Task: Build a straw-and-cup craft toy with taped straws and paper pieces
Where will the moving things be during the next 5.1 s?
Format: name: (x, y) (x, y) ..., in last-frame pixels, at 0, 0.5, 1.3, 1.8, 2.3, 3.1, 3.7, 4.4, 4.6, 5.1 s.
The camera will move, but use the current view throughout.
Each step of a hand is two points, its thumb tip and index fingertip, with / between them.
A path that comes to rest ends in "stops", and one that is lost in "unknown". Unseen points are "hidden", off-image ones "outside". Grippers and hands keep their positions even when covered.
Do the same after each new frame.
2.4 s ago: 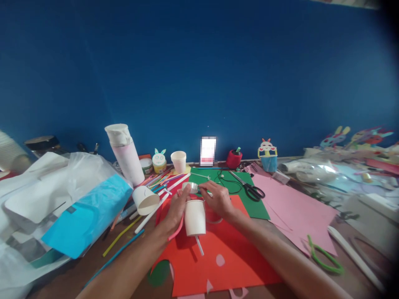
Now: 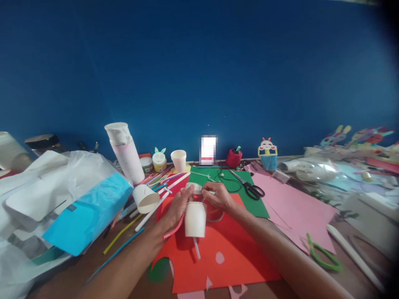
white paper cup with straw and pink pipe-cleaner arms: (195, 219) (195, 219) (196, 221) (195, 223) (195, 224) (195, 223) (195, 223) (194, 220) (192, 222) (191, 226)
left hand: (193, 187)/(190, 198) (193, 188)/(192, 197) (194, 188)/(193, 197) (199, 192)/(199, 195) (200, 193)/(201, 191) (199, 192)/(202, 191) (199, 192)/(201, 194) (195, 189)/(192, 197) (193, 187)/(190, 201) (192, 189)/(189, 206)
right hand: (205, 191)/(204, 197) (206, 192)/(205, 198) (205, 187)/(201, 182) (207, 188)/(203, 184) (208, 191)/(203, 184) (208, 190)/(203, 185) (208, 190)/(204, 184) (201, 188)/(198, 183) (203, 188)/(197, 181) (205, 191)/(200, 187)

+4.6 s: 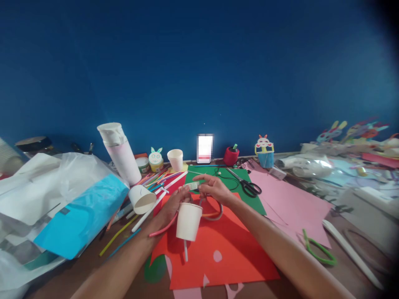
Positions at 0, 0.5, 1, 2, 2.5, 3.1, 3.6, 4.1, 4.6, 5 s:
white paper cup with straw and pink pipe-cleaner arms: (188, 222) (187, 226) (186, 229) (190, 222) (193, 223) (194, 224) (193, 224) (195, 227) stops
small roll of clear tape: (191, 186) (194, 190) (193, 190) (190, 184) (192, 186) (193, 186) (192, 190) (195, 194) stops
right hand: (199, 188)/(193, 181) (201, 190)/(196, 187) (200, 190)/(199, 189) (194, 191)/(192, 191) (199, 189)/(199, 193) (198, 185)/(199, 193) (200, 186)/(197, 183) (203, 187)/(200, 188) stops

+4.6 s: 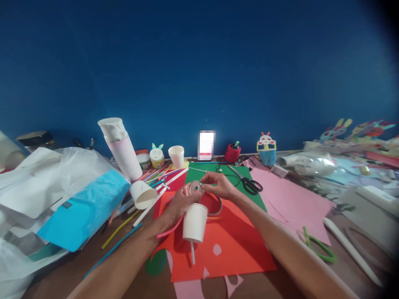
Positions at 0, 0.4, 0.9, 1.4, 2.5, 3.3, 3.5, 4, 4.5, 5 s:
left hand: (202, 193)/(200, 189) (202, 194)/(199, 189) (202, 193)/(200, 189) (202, 193)/(200, 191) (204, 195)/(201, 192) (201, 191)/(194, 196) (201, 191)/(194, 196) (196, 186)/(192, 194) (199, 187)/(195, 191) (201, 188)/(195, 194)

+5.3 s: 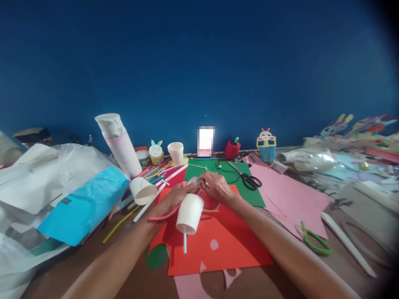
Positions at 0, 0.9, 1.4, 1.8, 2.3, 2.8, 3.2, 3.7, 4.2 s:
white paper cup with straw and pink pipe-cleaner arms: (190, 213) (189, 214) (190, 214) (188, 215) (188, 221) (187, 222) (186, 224) (183, 226) (178, 227)
small roll of clear tape: (194, 182) (194, 182) (194, 181) (194, 182) (196, 185) (197, 186) (196, 187) (197, 191) (194, 193)
left hand: (197, 184)/(192, 191) (198, 183)/(192, 190) (196, 184)/(190, 190) (196, 184)/(192, 190) (201, 191)/(201, 181) (198, 192)/(198, 180) (201, 191)/(200, 180) (200, 193)/(201, 180) (194, 191)/(200, 179)
right hand: (202, 180)/(200, 181) (201, 180)/(200, 183) (204, 172)/(200, 177) (199, 179)/(197, 174) (203, 170)/(204, 177) (203, 170)/(202, 176) (201, 172)/(202, 179) (204, 171)/(206, 178) (203, 174)/(205, 176)

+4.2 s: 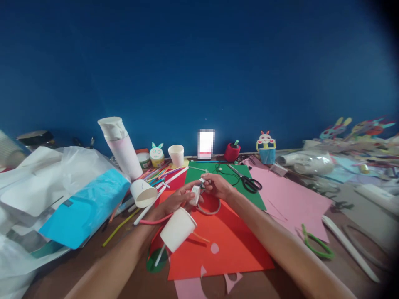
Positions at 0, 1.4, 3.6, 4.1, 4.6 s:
black-handled scissors: (244, 180) (242, 176) (220, 193) stops
right hand: (204, 177)/(205, 178) (248, 180)/(249, 175) (229, 201)/(220, 200) (225, 203)/(215, 198) (224, 203)/(215, 198)

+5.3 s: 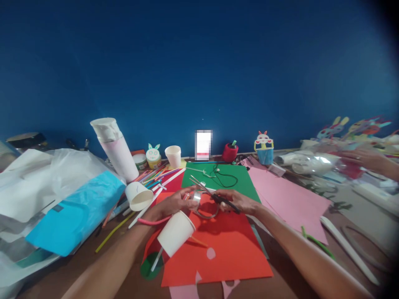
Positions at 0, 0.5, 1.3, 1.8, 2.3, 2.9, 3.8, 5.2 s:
white paper cup with straw and pink pipe-cleaner arms: (176, 233) (174, 234) (172, 233) (173, 233) (174, 234) (175, 235) (184, 235) (191, 243)
small roll of clear tape: (196, 199) (195, 200) (195, 202) (196, 201) (195, 200) (195, 199) (198, 196) (206, 203)
black-handled scissors: (214, 195) (216, 195) (215, 195) (218, 182) (236, 178) (243, 181) (247, 185) (247, 185)
left hand: (197, 203)/(199, 187) (196, 203)/(199, 188) (196, 203)/(201, 189) (196, 204)/(202, 189) (196, 204)/(201, 190) (196, 203)/(201, 190) (201, 200)/(202, 185) (208, 208)/(209, 190)
right hand: (220, 205)/(211, 200) (221, 204)/(213, 200) (221, 204)/(213, 200) (223, 195)/(218, 188) (243, 184)/(240, 177) (250, 185)/(247, 183) (210, 192)/(204, 192) (212, 190)/(209, 193)

